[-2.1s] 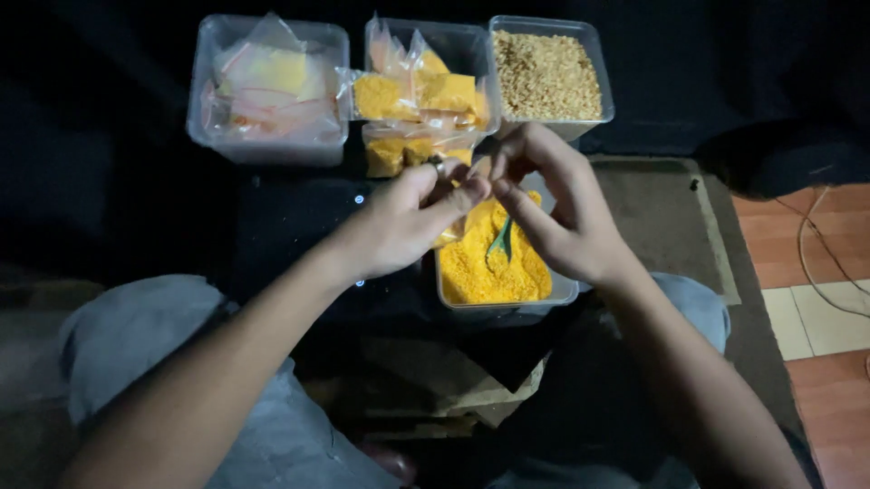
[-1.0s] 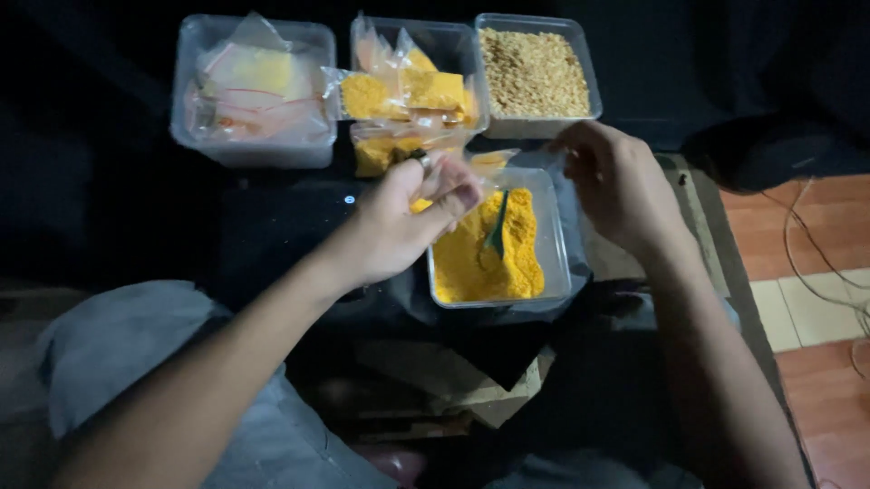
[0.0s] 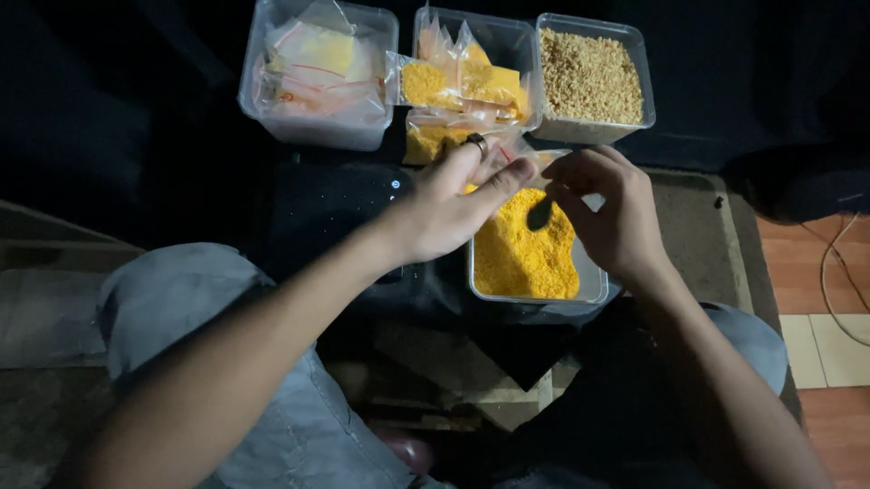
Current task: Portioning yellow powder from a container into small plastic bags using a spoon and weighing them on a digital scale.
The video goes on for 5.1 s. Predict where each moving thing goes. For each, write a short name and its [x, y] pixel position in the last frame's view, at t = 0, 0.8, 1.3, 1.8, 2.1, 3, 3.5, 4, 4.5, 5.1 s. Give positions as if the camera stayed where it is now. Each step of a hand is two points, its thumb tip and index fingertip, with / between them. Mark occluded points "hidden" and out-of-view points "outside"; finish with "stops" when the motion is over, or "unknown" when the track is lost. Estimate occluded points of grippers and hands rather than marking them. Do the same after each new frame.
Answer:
green plastic spoon: [546, 205] [581, 189] [543, 211] [528, 232] [579, 210] [616, 216] [593, 224] [573, 230] [624, 202] [631, 193]
small zip bag of yellow powder: [498, 171] [497, 174] [504, 181] [510, 200] [510, 220] [519, 239] [523, 243] [521, 238] [517, 237] [516, 244]
left hand: [533, 165]/[508, 182] [520, 161]/[513, 177] [536, 181]/[532, 172] [541, 174]/[529, 153] [546, 199]/[529, 172] [549, 245]/[534, 209] [548, 246]/[541, 211] [547, 241]/[539, 208] [548, 247]/[539, 212] [558, 256]/[543, 215]
right hand: [548, 187]/[547, 174] [583, 184]/[575, 181] [541, 207]/[530, 208] [523, 210]/[514, 233] [587, 165]/[574, 191] [621, 177]/[616, 196] [537, 238]/[539, 243] [577, 215]/[558, 224] [638, 189]/[609, 185] [653, 166]/[630, 176]

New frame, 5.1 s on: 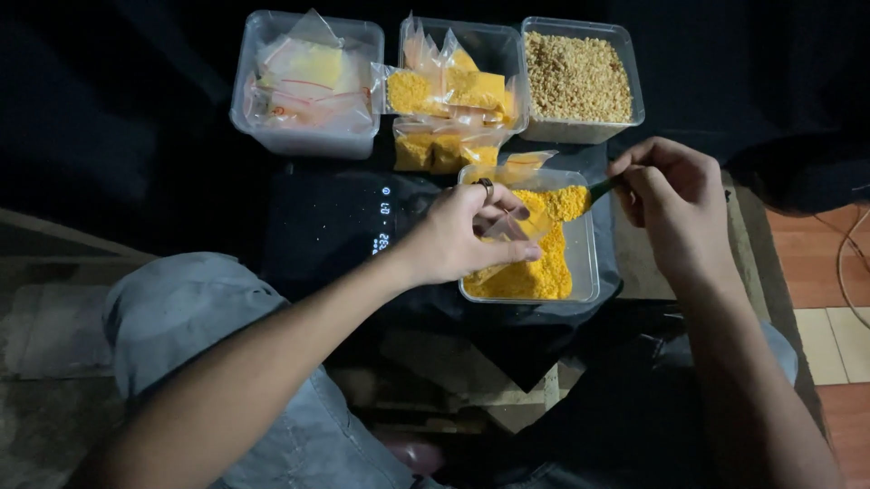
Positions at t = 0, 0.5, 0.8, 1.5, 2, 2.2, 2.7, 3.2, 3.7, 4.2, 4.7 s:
green plastic spoon: [594, 192] [596, 181] [556, 218] [550, 222] [545, 225] [568, 208] [553, 202] [550, 242] [546, 229] [594, 187] [557, 201]
small zip bag of yellow powder: [499, 244] [503, 241] [507, 244] [510, 240] [503, 236] [507, 236] [510, 235] [502, 238] [506, 221] [508, 220] [509, 240]
left hand: [538, 255]/[526, 216] [537, 253]/[526, 218] [535, 254]/[527, 217] [531, 249]/[529, 214] [531, 237]/[524, 205] [532, 236]/[524, 208] [541, 250]/[523, 212] [528, 241]/[515, 209] [526, 208]/[518, 174] [530, 216]/[514, 185] [543, 253]/[528, 210]
right hand: [629, 163]/[607, 174] [641, 164]/[629, 175] [580, 196]/[564, 199] [518, 241]/[517, 245] [554, 206]/[546, 223] [591, 189]/[573, 201] [591, 193]/[571, 190] [565, 225]/[561, 226] [565, 207]/[551, 217] [632, 157]/[614, 167] [604, 193]/[579, 190]

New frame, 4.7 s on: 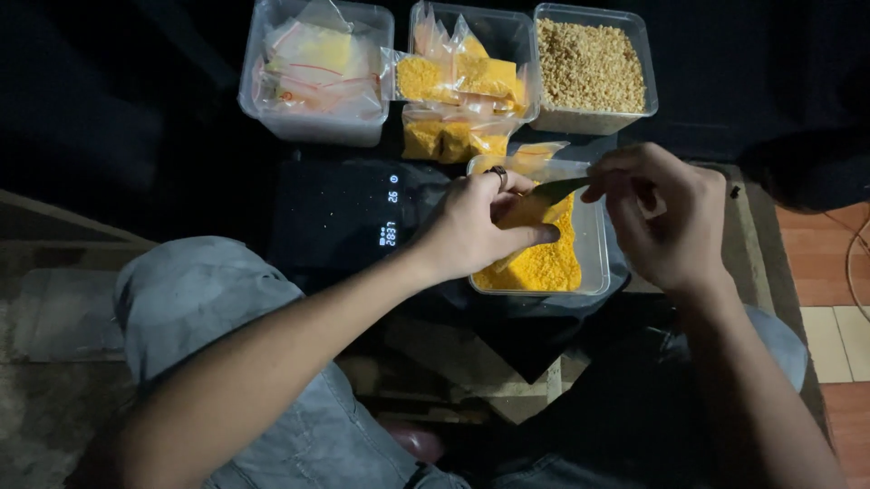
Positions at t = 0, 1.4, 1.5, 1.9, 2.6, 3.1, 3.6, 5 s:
green plastic spoon: [568, 186] [583, 194] [591, 189] [583, 188] [563, 192] [585, 172] [521, 211] [615, 162]
small zip bag of yellow powder: [518, 225] [514, 214] [517, 217] [519, 221] [522, 218] [515, 215] [498, 175] [518, 198]
left hand: [553, 239]/[537, 195] [538, 228]/[526, 179] [543, 235]/[532, 187] [546, 236]/[534, 191] [540, 242]/[531, 202] [539, 235]/[534, 191] [526, 162]/[514, 119] [541, 221]/[529, 171]
right hand: [617, 177]/[592, 174] [609, 173]/[589, 183] [621, 170]/[599, 178] [616, 160]/[597, 171] [590, 180]/[570, 176] [625, 154]/[613, 159] [537, 210]/[516, 206] [649, 149]/[630, 150]

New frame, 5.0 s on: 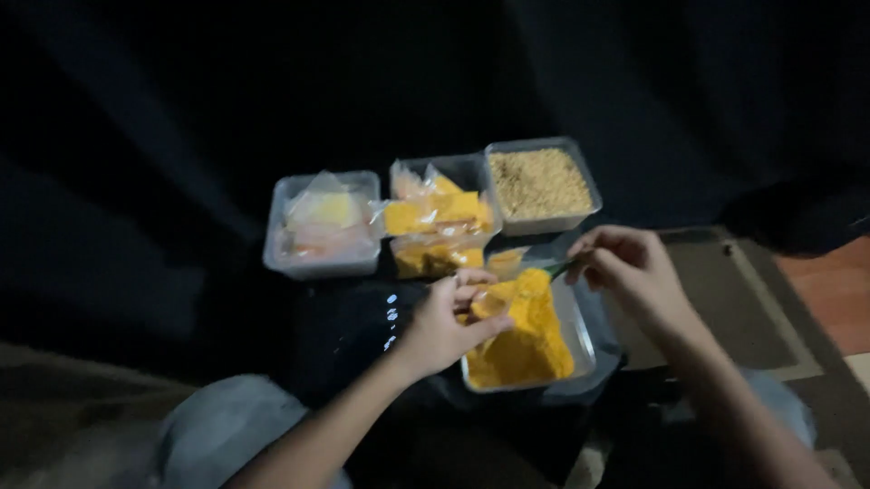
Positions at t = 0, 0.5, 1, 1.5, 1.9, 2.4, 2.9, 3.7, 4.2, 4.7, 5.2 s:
green plastic spoon: [557, 270] [552, 269] [525, 284] [550, 265] [499, 328] [538, 298] [545, 270] [539, 300] hidden hidden hidden
small zip bag of yellow powder: [491, 308] [495, 310] [492, 313] [484, 302] [473, 287] [480, 301] [493, 316] [493, 302] [497, 297] [511, 292] [516, 298]
left hand: [511, 326]/[497, 284] [517, 327]/[503, 282] [511, 332]/[504, 287] [502, 311]/[488, 268] [491, 296]/[478, 263] [501, 309]/[487, 271] [513, 327]/[499, 287] [514, 317]/[499, 277] [520, 317]/[500, 279] [509, 326]/[499, 274] [474, 320]/[497, 275]
right hand: [580, 257]/[566, 259] [575, 259]/[557, 259] [554, 283]/[541, 274] [582, 258]/[567, 249] [513, 320]/[505, 324] [552, 277]/[551, 285] [568, 261]/[557, 259] [558, 287]/[553, 285] [492, 335]/[506, 280] [496, 324]/[491, 279] [525, 323]/[521, 290]

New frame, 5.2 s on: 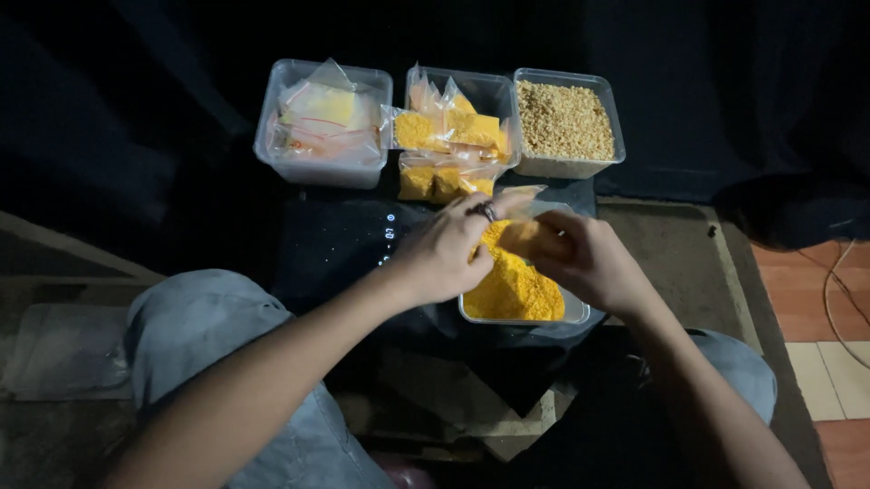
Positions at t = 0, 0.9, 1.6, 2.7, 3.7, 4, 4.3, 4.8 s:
small zip bag of yellow powder: [527, 239] [516, 249] [522, 244] [523, 240] [523, 257] [501, 231] [473, 44] [494, 99]
left hand: [484, 254]/[516, 211] [477, 264]/[479, 258] [517, 283]/[481, 272] [531, 282]/[507, 266] [521, 236]/[515, 235] [491, 188]/[487, 199] outside/[465, 7] [501, 79]/[483, 66]
right hand: [533, 266]/[533, 232] [528, 264]/[523, 245] [515, 248]/[512, 230] [524, 243]/[520, 220] [525, 236]/[524, 231] [559, 205]/[555, 202] [595, 166]/[589, 166] [580, 168]/[574, 168]

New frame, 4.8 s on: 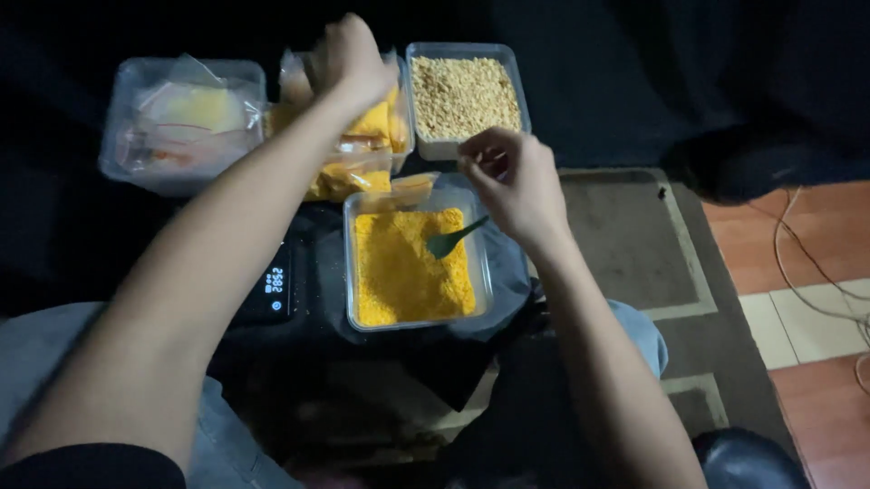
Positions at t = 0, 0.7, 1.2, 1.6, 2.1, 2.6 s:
small zip bag of yellow powder: [390, 84] [374, 96] hidden hidden hidden hidden
small zip bag of yellow powder: [413, 186] [420, 160] [380, 61] [380, 78] [391, 67] [384, 80]
left hand: [391, 62]/[369, 50] [277, 148]/[275, 152] [209, 121]/[212, 134] [263, 54]/[265, 77] [336, 41]/[342, 28] [352, 23]/[339, 14]
right hand: [461, 158]/[457, 158] [440, 151]/[436, 146] [395, 26]/[402, 36] [380, 75]/[399, 79] [398, 60]/[411, 67] [386, 68]/[397, 68]

